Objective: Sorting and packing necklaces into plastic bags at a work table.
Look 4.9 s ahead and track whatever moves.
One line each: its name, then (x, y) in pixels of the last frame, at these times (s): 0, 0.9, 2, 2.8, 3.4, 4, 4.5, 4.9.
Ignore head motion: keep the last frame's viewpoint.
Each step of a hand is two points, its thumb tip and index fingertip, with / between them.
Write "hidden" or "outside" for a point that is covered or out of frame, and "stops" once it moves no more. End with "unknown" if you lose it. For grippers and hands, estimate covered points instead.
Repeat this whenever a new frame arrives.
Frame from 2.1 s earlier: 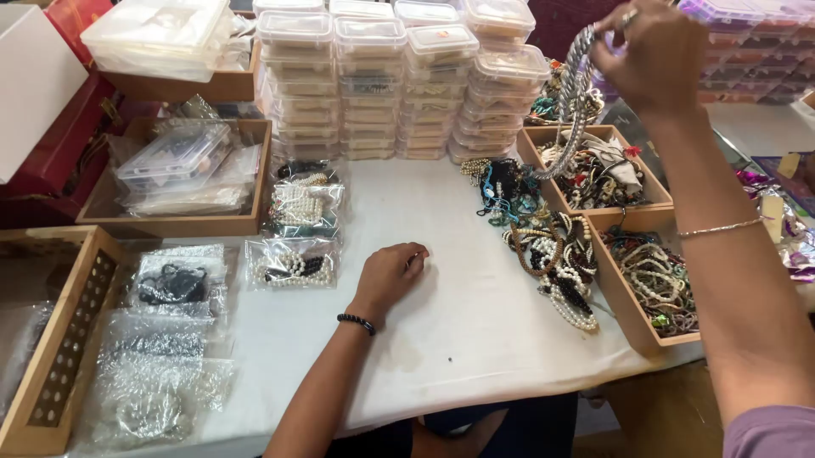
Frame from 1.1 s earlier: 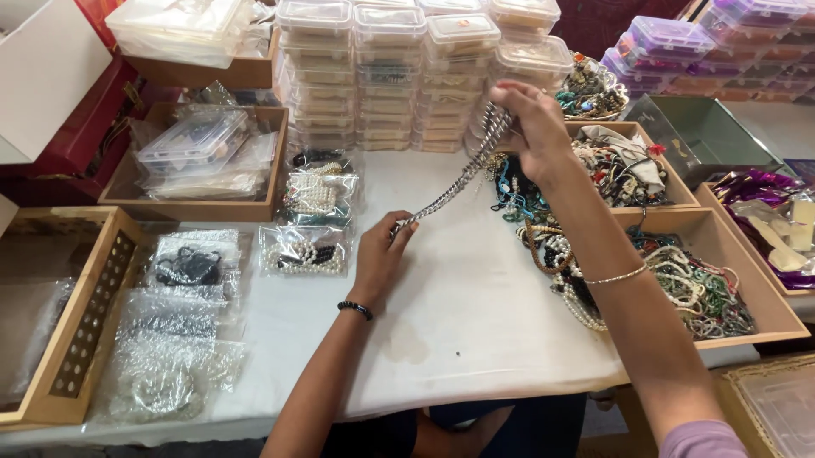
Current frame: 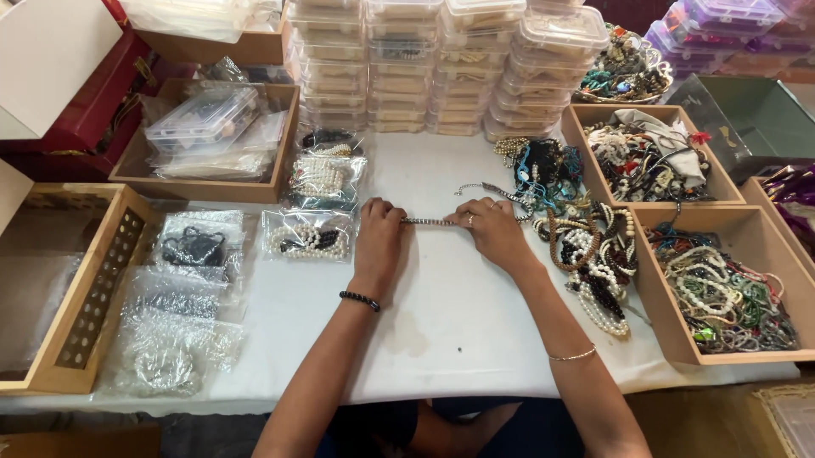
silver-grey beaded necklace: (446, 220) (430, 237) (446, 233) (441, 230) (439, 231) (443, 232) (443, 235) (450, 254)
left hand: (406, 226)/(403, 217) (408, 220)/(399, 198) (438, 258)/(437, 234) (423, 241)/(430, 213) (433, 246)/(426, 206) (435, 247)/(436, 213) (427, 258)/(439, 226) (430, 257)/(444, 212)
right hand: (468, 226)/(449, 219) (450, 248)/(424, 240) (453, 221)/(459, 213) (452, 231)/(442, 200) (441, 245)/(443, 205) (465, 227)/(464, 216) (474, 235)/(468, 226) (474, 267)/(463, 256)

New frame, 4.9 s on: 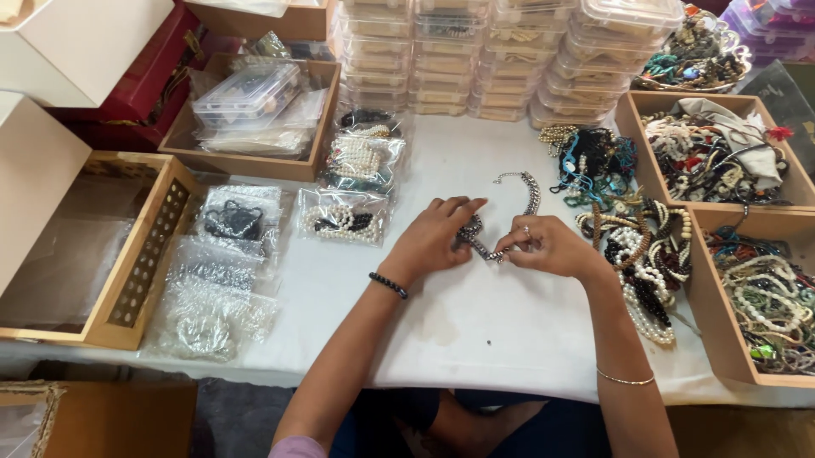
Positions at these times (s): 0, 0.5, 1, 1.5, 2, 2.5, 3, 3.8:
silver-grey beaded necklace: (485, 247) (484, 233) (485, 234) (484, 226) (503, 238) (516, 215) (504, 218) (498, 218)
left hand: (464, 248)/(482, 202) (462, 250)/(490, 213) (484, 256)/(481, 218) (445, 226)/(467, 199) (463, 238)/(468, 217) (466, 247)/(457, 238) (470, 249)/(462, 240) (469, 235)/(466, 223)
right hand: (510, 261)/(499, 250) (514, 223)/(514, 213) (497, 210)/(503, 201) (468, 243)/(477, 184) (503, 263)/(489, 206) (502, 234)/(528, 183) (487, 243)/(505, 184) (497, 250)/(500, 186)

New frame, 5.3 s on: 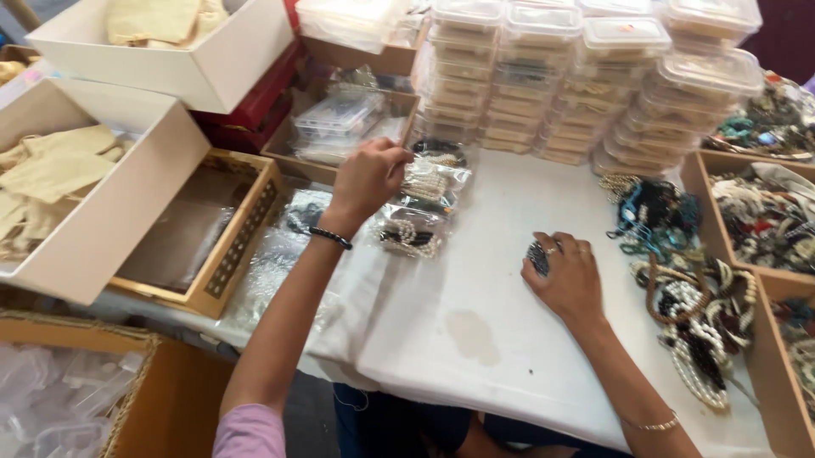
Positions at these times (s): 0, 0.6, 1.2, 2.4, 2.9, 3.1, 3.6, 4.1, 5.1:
silver-grey beaded necklace: (539, 257) (534, 255) (533, 256) (556, 272) (556, 261) (551, 258) (544, 256) (543, 262) (579, 256)
small clear plastic bag: hidden hidden hidden hidden hidden hidden hidden (371, 10) (535, 224)
translucent plastic box lid: (353, 9) (353, 9) (353, 9) outside outside outside outside outside outside
left hand: (408, 167)/(414, 163) (205, 185)/(191, 185) (167, 179)/(168, 170) (408, 35)/(410, 19) unknown
right hand: (530, 263)/(540, 237) (522, 261)/(532, 236) (522, 262)/(531, 238) (546, 277)/(563, 251) (537, 270)/(552, 245) (531, 266)/(545, 241) (527, 267)/(540, 242) (525, 271)/(538, 240) (561, 268)/(581, 236)

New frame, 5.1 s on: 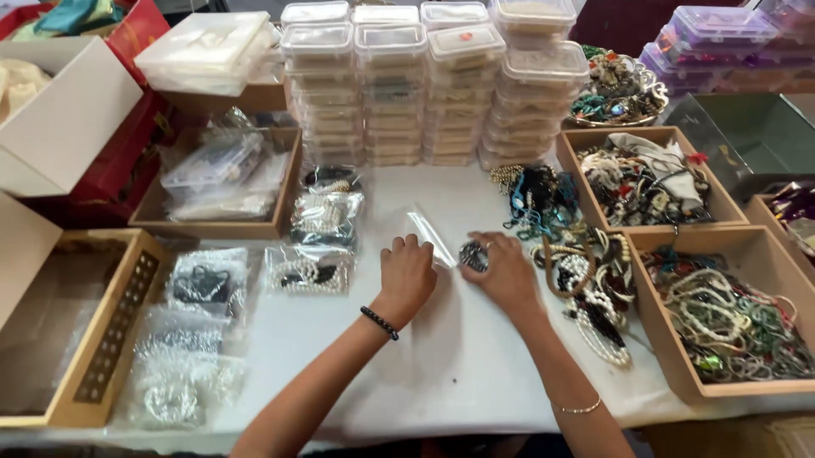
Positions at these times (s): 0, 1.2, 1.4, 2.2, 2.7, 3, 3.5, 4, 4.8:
silver-grey beaded necklace: (474, 256) (471, 267) (475, 267) (474, 292) (476, 289) (475, 289) (481, 285) (482, 280) (482, 292)
small clear plastic bag: (427, 238) (402, 241) stops
left hand: (421, 267)/(423, 258) (409, 278)/(412, 249) stops
right hand: (462, 272)/(470, 237) (482, 293)/(478, 277) (488, 290)/(479, 272) (475, 298)/(457, 295) (486, 269)/(469, 264) (486, 273)/(471, 267) (482, 259)/(473, 252) (476, 254)/(464, 247) (503, 296)/(483, 308)

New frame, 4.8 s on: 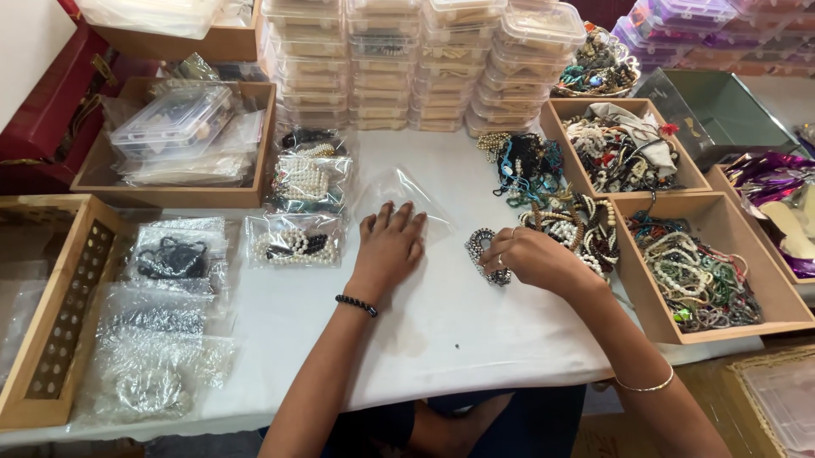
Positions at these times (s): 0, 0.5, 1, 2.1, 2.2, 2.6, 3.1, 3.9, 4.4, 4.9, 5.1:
silver-grey beaded necklace: (488, 256) (477, 256) (464, 246) (479, 256) (475, 260) (481, 255) (458, 266) (448, 267) (459, 257) stops
small clear plastic bag: (402, 202) (400, 204) (404, 208) (405, 217) (402, 215) (411, 223) (424, 223) (427, 230) (439, 235) (421, 232) (421, 228)
left hand: (416, 241)/(420, 214) (416, 239)/(423, 213) (430, 234)/(433, 224) (463, 230)/(464, 230) (464, 233)/(463, 233) (483, 233)/(486, 229) (478, 235)/(475, 226) (454, 227)/(459, 231) (480, 226)/(489, 206) (463, 299)/(468, 279) (451, 305)/(459, 287)
right hand: (510, 259)/(488, 271) (481, 268)/(490, 237) (464, 268)/(465, 236) (466, 253)/(471, 239) (460, 265)/(470, 260) (471, 263)/(480, 253) (468, 267)/(469, 263) (475, 272)/(457, 269) (480, 269)/(472, 262) (488, 291)/(477, 263) (486, 302)/(479, 267)

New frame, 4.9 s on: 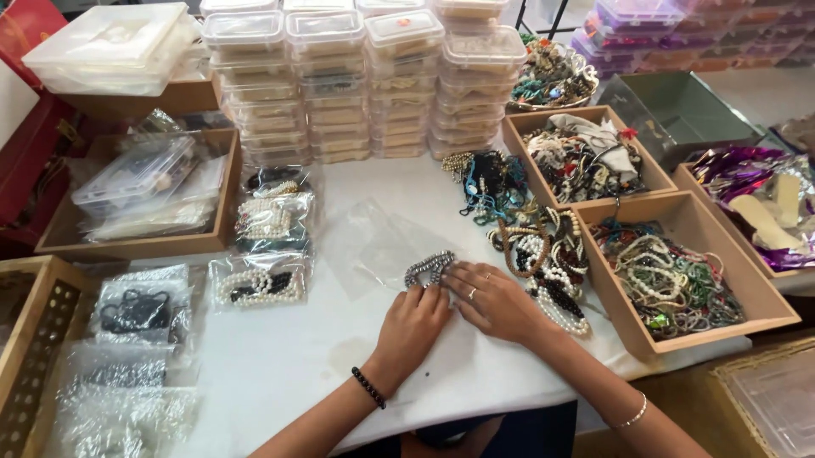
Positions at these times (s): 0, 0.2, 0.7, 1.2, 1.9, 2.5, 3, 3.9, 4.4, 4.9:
silver-grey beaded necklace: (429, 268) (428, 271) (410, 258) (395, 250) (387, 252) (388, 258) (393, 260) (388, 269) stops
left hand: (436, 314)/(438, 293) (425, 321)/(432, 302) (409, 329)/(418, 307) (407, 330)/(416, 313) (391, 337)/(398, 325) (366, 315)/(374, 301) (369, 313)/(376, 303) (361, 325)/(363, 322) (365, 308)/(364, 303) (350, 284)/(345, 284)
right hand: (460, 303)/(448, 276) (459, 315)/(450, 280) (424, 335)/(421, 277) (410, 348)/(402, 276) (469, 333)/(459, 308) (456, 280)/(442, 276) (453, 284)/(445, 279) (445, 278)/(440, 271) (448, 285)/(441, 281) (434, 271)/(427, 267)

